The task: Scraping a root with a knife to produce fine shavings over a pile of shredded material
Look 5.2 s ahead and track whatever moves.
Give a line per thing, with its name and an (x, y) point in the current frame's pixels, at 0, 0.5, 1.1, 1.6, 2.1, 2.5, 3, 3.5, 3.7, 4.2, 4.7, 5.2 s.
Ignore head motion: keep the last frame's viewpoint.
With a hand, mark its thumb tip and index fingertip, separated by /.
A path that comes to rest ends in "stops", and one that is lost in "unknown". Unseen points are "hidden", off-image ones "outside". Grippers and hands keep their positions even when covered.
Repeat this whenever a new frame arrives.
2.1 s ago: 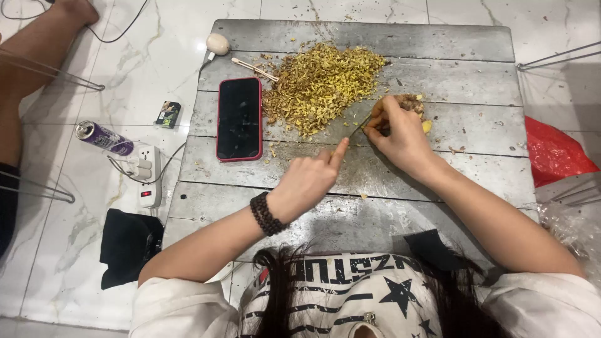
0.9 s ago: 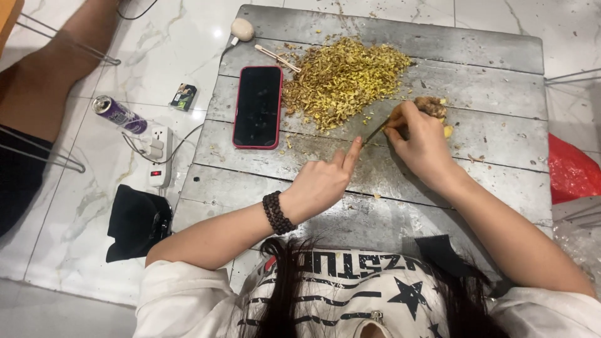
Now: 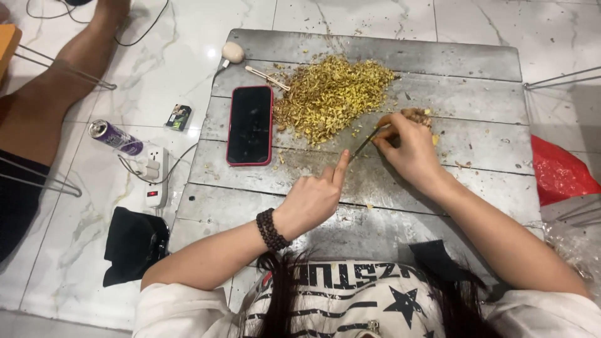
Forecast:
knife with yellow handle: (356, 153) (357, 152) (362, 150) (352, 147) (345, 151) (348, 153) (348, 155) (352, 151) (354, 151) (355, 153) (336, 124) (327, 133)
left hand: (329, 186)/(347, 148) (328, 186)/(347, 150) (334, 182)/(353, 151) (324, 170)/(342, 143) (323, 179)/(335, 147) (324, 180)/(337, 151) (324, 183)/(337, 152) (324, 181)/(339, 154) (326, 182)/(342, 153) (323, 180)/(345, 154) (313, 154)/(327, 122) (310, 151)/(314, 122)
right hand: (375, 145)/(376, 129) (376, 146)/(379, 137) (377, 144)/(381, 136) (378, 148)/(380, 141) (379, 146)/(378, 138) (377, 144)/(379, 138) (375, 144)/(377, 137) (373, 143)/(378, 136) (374, 145)/(378, 136) (375, 144)/(380, 136) (370, 142)/(368, 138) (425, 124)/(428, 102)

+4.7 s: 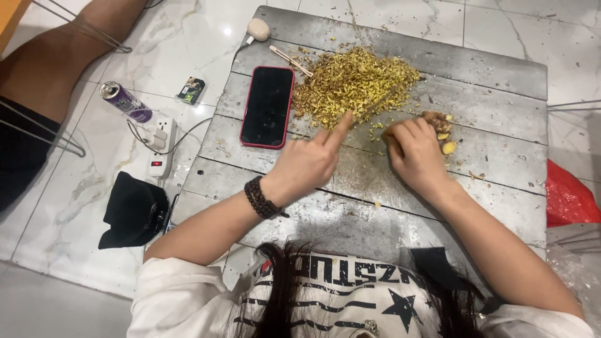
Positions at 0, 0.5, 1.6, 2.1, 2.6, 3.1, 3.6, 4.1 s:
knife with yellow handle: (360, 116) (348, 125) (351, 123) (353, 130) (378, 141) (381, 163) stops
knobby brown ginger root: (437, 121) (437, 121) (450, 107) (461, 117) stops
small ginger piece: (442, 137) (442, 137) (442, 137) (442, 137) (407, 144) (374, 150) hidden hidden
left hand: (332, 144)/(350, 114) (329, 141)/(337, 112) (331, 141)/(341, 118) (339, 144)/(344, 120) (354, 154)/(367, 120) (360, 171)/(376, 135) (362, 168)/(381, 140) (361, 167)/(379, 142)
right hand: (387, 141)/(386, 136) (447, 129)/(453, 107) (453, 120)/(457, 103) (451, 126)/(455, 113) (402, 145)/(402, 131) (376, 152)/(376, 144) (378, 154)/(379, 146) (378, 160)/(378, 146)

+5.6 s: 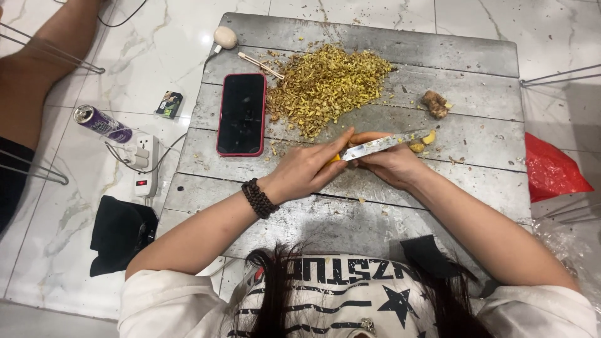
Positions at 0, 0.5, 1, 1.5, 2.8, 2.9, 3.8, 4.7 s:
knife with yellow handle: (362, 150) (362, 150) (364, 152) (362, 150) (364, 166) (363, 162) (364, 159) (358, 149)
left hand: (342, 162)/(353, 131) (342, 164)/(353, 133) (343, 165)/(355, 134) (341, 163)/(352, 130) (342, 173)/(358, 148) (340, 171)/(358, 148) (341, 169)/(357, 140) (336, 161)/(351, 133)
right hand: (356, 159)/(353, 143) (358, 159)/(354, 143) (359, 160)/(355, 148) (358, 159)/(354, 147) (364, 171)/(346, 133) (365, 168)/(345, 135) (368, 153)/(354, 142) (349, 163)/(349, 147)

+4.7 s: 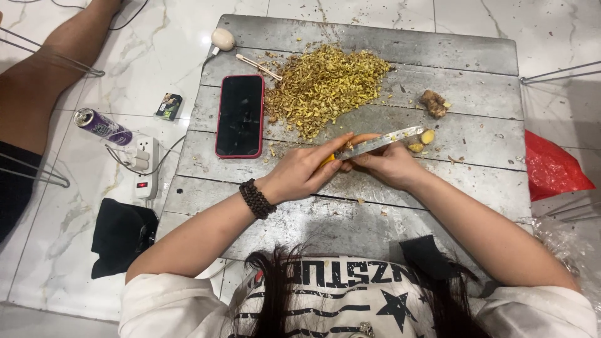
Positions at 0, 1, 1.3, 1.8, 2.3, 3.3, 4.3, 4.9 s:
knife with yellow handle: (358, 149) (362, 152) (361, 147) (363, 155) (364, 169) hidden (360, 158) (359, 152)
small ginger piece: (349, 146) hidden hidden hidden (353, 160) (356, 161) (351, 151) (350, 153)
left hand: (336, 162)/(351, 134) (341, 163)/(353, 137) (343, 160)/(354, 135) (343, 166)/(360, 141) (342, 176)/(359, 145) (331, 147)/(336, 115) (339, 169)/(356, 141) (339, 165)/(355, 143)
right hand: (349, 163)/(349, 148) (349, 166)/(349, 152) (351, 161)/(349, 150) (354, 161)/(345, 158) (377, 157)/(346, 159) (357, 157)/(351, 165) (355, 151)/(355, 150) (353, 158)/(356, 148)

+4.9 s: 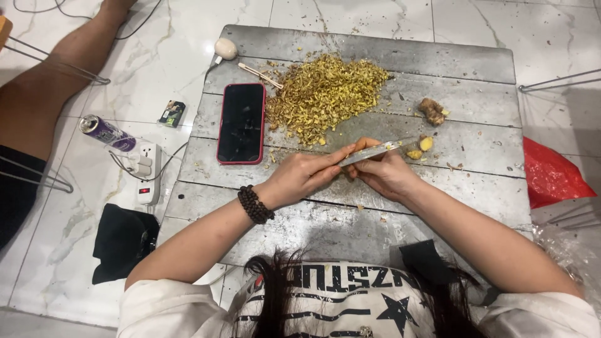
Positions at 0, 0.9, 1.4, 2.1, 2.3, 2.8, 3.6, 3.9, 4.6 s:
knife with yellow handle: (357, 157) (357, 168) (360, 164) (359, 155) (344, 157) (359, 159) (355, 163) (356, 165) (355, 159)

